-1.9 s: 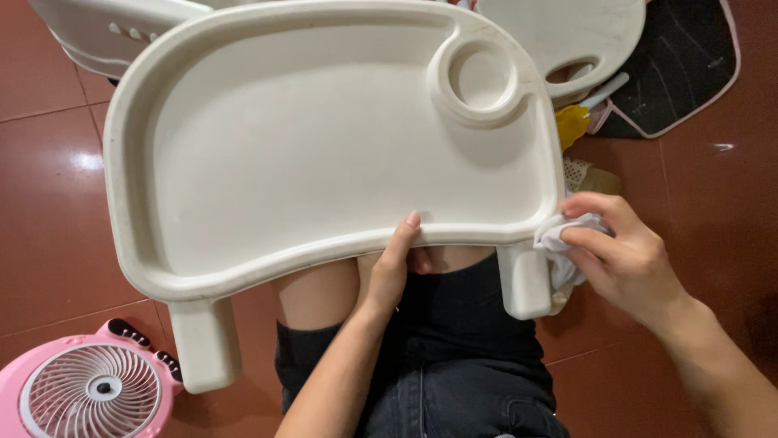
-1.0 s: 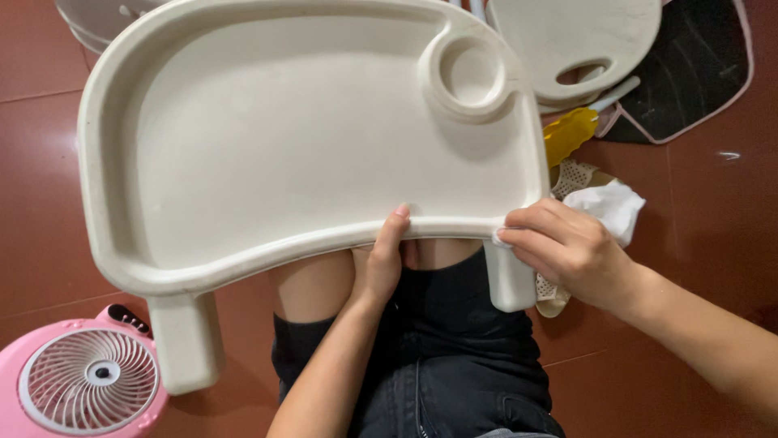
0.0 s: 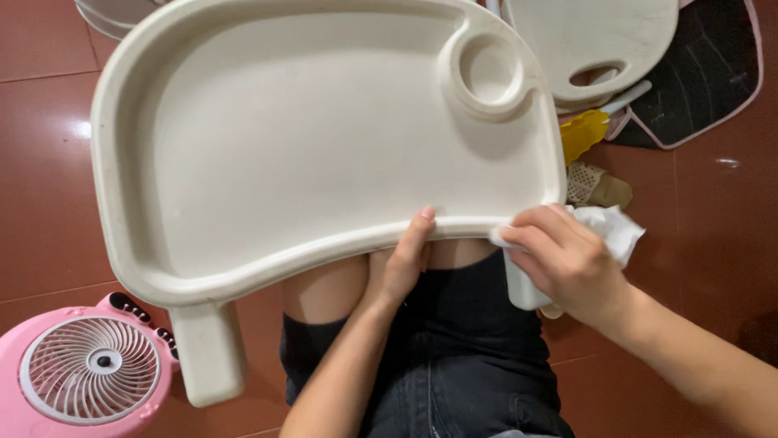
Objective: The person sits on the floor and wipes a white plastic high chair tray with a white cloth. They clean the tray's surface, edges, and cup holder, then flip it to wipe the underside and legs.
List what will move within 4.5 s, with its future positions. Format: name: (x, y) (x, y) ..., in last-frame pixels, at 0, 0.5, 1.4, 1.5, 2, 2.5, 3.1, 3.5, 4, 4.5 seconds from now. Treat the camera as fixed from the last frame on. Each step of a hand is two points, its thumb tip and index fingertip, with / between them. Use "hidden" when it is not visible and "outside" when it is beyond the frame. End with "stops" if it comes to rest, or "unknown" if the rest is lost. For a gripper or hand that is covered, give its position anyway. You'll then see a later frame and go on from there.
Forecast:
white plastic high chair tray: (331, 140) (344, 135) (342, 138) (341, 140) (355, 134) (346, 139) (356, 132) (352, 132) (351, 131) (369, 132)
white cloth: (605, 231) (606, 231) (602, 211) (601, 210) (570, 259) (605, 223) (584, 221) (577, 222) (569, 224) (576, 232)
left hand: (427, 209)/(428, 241) (432, 217)/(441, 217) (436, 212)/(443, 209) (437, 214)/(436, 206) (436, 214)/(435, 245) (431, 211)/(434, 220) (417, 212)/(426, 230) (420, 206)/(429, 237) (420, 207)/(439, 225) (224, 297)/(129, 278)
right hand: (511, 252)/(511, 234) (498, 253)/(504, 243) (504, 247)/(508, 236) (530, 244)/(532, 232) (546, 251)/(550, 230) (497, 244)/(497, 231) (446, 251)/(441, 234) (461, 249)/(457, 236) (453, 251)/(446, 234) (449, 251)/(448, 236)

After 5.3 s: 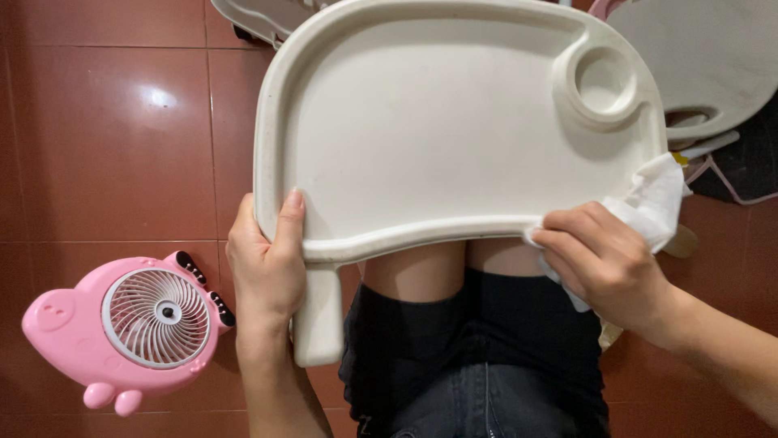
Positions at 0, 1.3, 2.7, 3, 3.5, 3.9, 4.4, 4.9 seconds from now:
white plastic high chair tray: (459, 124) (490, 135) (461, 124) (459, 123) (464, 121) (458, 125) (458, 121) (460, 127)
white cloth: (642, 212) (771, 177) (591, 135) (555, 142) (561, 137) (545, 143) (540, 132) (516, 146)
left hand: (293, 196)/(294, 211) (304, 192)/(310, 202) (296, 189)/(300, 201) (295, 187)/(299, 201) (302, 185)/(303, 201) (304, 188)/(307, 203) (305, 187)/(305, 204) (308, 192)/(311, 211)
right hand: (531, 248)/(534, 232) (654, 217)/(657, 203) (534, 235)/(540, 220) (485, 240)/(483, 225) (485, 234)/(479, 222) (499, 239)/(495, 222) (485, 237)/(481, 222) (461, 242)/(448, 230)

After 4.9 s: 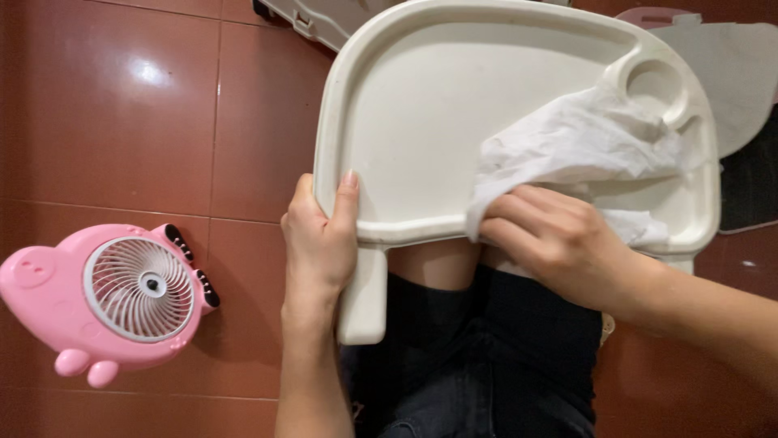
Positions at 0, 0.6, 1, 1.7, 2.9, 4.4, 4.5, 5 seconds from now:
white cloth: (571, 151) (531, 138) (533, 133) (499, 149) (625, 182) (691, 176) stops
left hand: (352, 172)/(346, 192) (353, 171)/(346, 195) (351, 171)/(344, 196) (351, 173)/(346, 193) (342, 164)/(338, 176) (339, 155)/(335, 167) stops
right hand: (500, 240)/(490, 227) (491, 249)/(482, 233) (492, 243)/(487, 225) (430, 211)/(434, 200) (550, 235)/(542, 210) (591, 256)/(588, 229) (593, 255)/(589, 225) (612, 264)/(610, 232)

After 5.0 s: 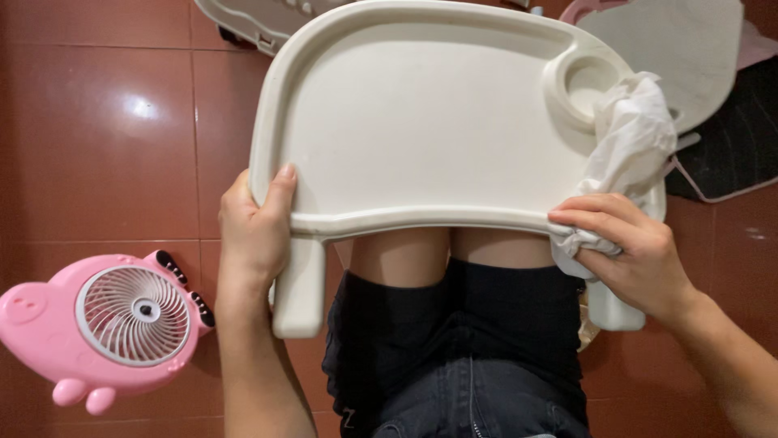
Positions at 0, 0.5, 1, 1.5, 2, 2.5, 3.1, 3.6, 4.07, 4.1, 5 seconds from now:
white plastic high chair tray: (452, 122) (455, 118) (445, 115) (451, 117) (450, 117) (448, 122) (438, 123) (435, 123) (443, 125) (444, 126) (417, 135)
white cloth: (625, 153) (619, 152) (612, 148) (617, 149) (615, 149) (564, 131) (552, 140) (550, 141) (532, 157) (537, 158) (460, 159)
left hand: (287, 170)/(291, 178) (292, 166)/(294, 181) (294, 164)/(295, 179) (295, 166)/(295, 178) (292, 167)/(292, 181) (294, 169)/(295, 188) (295, 170)/(297, 189) (294, 170)/(297, 193) (292, 166)/(303, 190) (293, 164)/(304, 190) (268, 170)/(301, 205)
right hand: (568, 248)/(559, 217) (538, 235)/(554, 209) (534, 232)/(556, 209) (549, 232)/(558, 209) (541, 224)/(553, 202) (459, 220)/(473, 195) (447, 223)/(463, 198) (436, 224)/(468, 200) (468, 241)/(482, 205) (468, 240)/(480, 208) (387, 240)/(389, 226)

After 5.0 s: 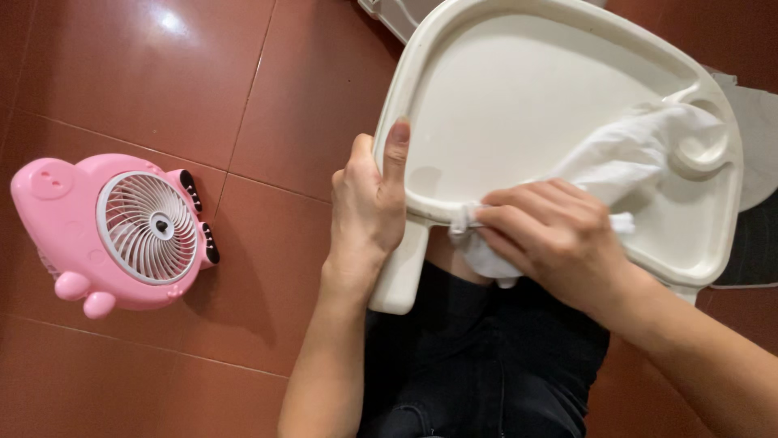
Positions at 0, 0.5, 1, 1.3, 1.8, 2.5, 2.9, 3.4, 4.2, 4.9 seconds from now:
white plastic high chair tray: (562, 136) (561, 129) (565, 124) (581, 130) (551, 133) (550, 123) (547, 131) (548, 119) (591, 125) (555, 128)
white cloth: (596, 173) (591, 164) (575, 159) (556, 166) (541, 174) (543, 166) (581, 156) (575, 156) (588, 201) (533, 193)
left hand: (403, 125)/(397, 172) (404, 133)/(395, 171) (385, 157)/(390, 180) (372, 186)/(387, 166) (380, 196)/(402, 220) (377, 182)/(395, 207) (350, 164)/(392, 182) (363, 172)/(395, 196) (375, 192)/(400, 222) (385, 193)/(409, 212)
right hand: (482, 232)/(489, 219) (485, 232)/(491, 220) (456, 233)/(464, 220) (424, 228)/(436, 214) (438, 244)/(443, 230) (443, 243)/(451, 228) (507, 225)/(514, 213) (488, 236)/(493, 224) (542, 215)/(550, 203) (487, 225)/(491, 205)

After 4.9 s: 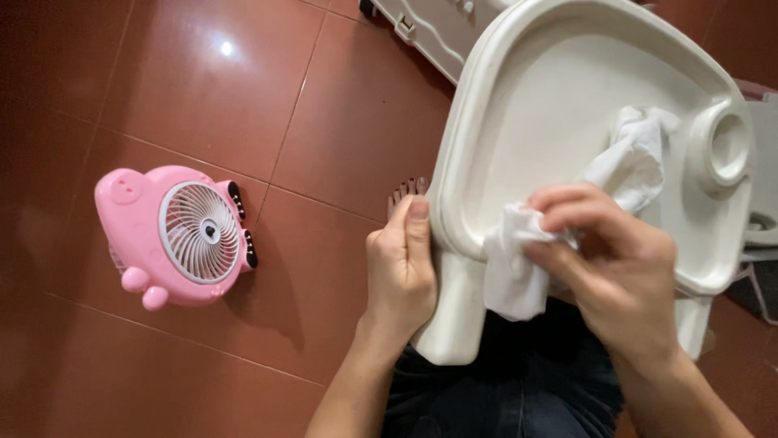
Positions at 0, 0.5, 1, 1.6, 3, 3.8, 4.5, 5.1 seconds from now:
white plastic high chair tray: (593, 148) (607, 148) (613, 144) (625, 137) (599, 167) (602, 173) (616, 200) (622, 189)
white cloth: (571, 213) (603, 213) (556, 237) (541, 238) (137, 265) (392, 239) (402, 232) (415, 208)
left hand: (418, 206)/(440, 225) (474, 215)/(470, 237) (468, 218)/(470, 235) (468, 222)/(470, 235) (129, 281)/(50, 247) (409, 246)/(402, 221) (411, 226)/(411, 222) (423, 196)/(424, 193)
right hand: (523, 242)/(528, 223) (530, 280)/(546, 251) (501, 246)/(522, 234) (517, 236)/(537, 226) (536, 129)/(532, 109) (474, 167)/(474, 163) (434, 237)/(471, 254) (482, 213)/(496, 244)

